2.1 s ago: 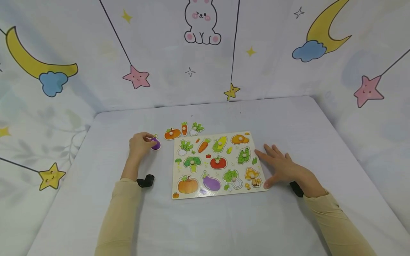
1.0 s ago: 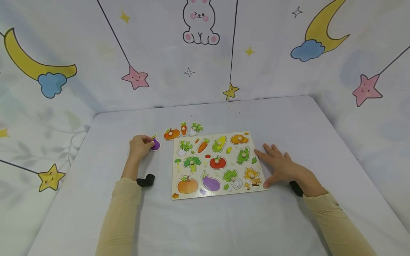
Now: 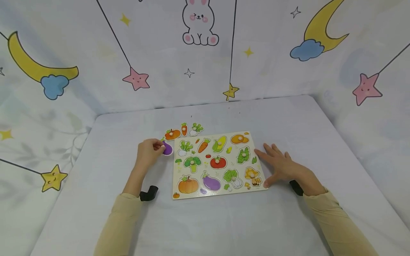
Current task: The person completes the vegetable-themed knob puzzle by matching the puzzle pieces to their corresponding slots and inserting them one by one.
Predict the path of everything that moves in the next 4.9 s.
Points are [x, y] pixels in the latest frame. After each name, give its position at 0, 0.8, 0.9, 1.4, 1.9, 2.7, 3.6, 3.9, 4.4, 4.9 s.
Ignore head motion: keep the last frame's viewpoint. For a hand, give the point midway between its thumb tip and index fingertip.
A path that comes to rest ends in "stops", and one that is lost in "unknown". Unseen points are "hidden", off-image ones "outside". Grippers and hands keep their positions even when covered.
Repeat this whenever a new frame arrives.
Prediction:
purple eggplant puzzle piece: [167, 148] [192, 167] [195, 168] [206, 178] [210, 183] stops
left hand: [165, 147] [191, 166] [194, 168] [204, 177] [208, 182] [212, 184] [211, 184] [211, 183] [182, 146] [172, 133]

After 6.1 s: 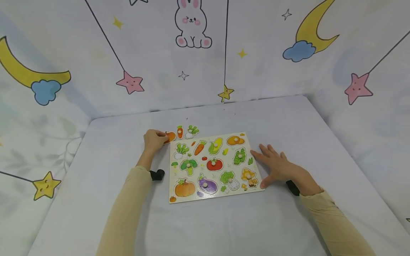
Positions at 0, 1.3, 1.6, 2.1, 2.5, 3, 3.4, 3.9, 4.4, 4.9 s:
orange pumpkin puzzle piece: [168, 137] [175, 168] [181, 182] [185, 188] stops
left hand: [166, 137] [173, 170] [177, 183] [183, 190] [184, 190] [185, 190] [185, 190] [186, 190] [177, 149] [180, 129]

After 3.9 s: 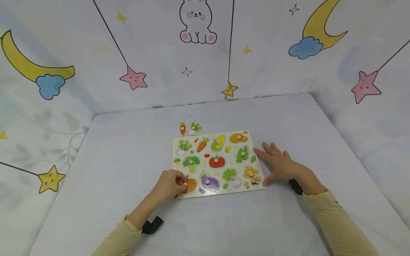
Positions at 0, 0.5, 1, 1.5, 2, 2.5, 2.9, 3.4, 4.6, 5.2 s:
orange carrot puzzle piece: [183, 129] [183, 129] [183, 129] [183, 129] [182, 128] [190, 130] [199, 139] [202, 144] stops
left hand: [188, 187] [179, 146] [183, 126] [184, 128] [183, 127] [191, 129] [202, 138] [204, 143] [204, 146] [201, 142]

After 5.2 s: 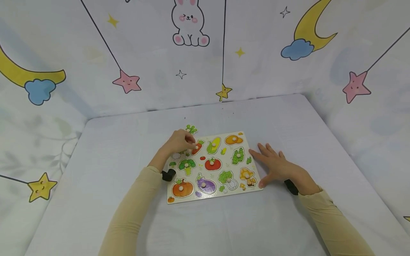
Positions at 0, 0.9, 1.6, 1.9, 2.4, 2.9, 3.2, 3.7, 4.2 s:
white radish puzzle piece with green leaves: [190, 130] [190, 130] [191, 131] [190, 131] [182, 136] [178, 146] [179, 149] [179, 150] hidden
left hand: [196, 145] [191, 130] [191, 130] [189, 129] [182, 135] [177, 146] [178, 149] [179, 150] unknown

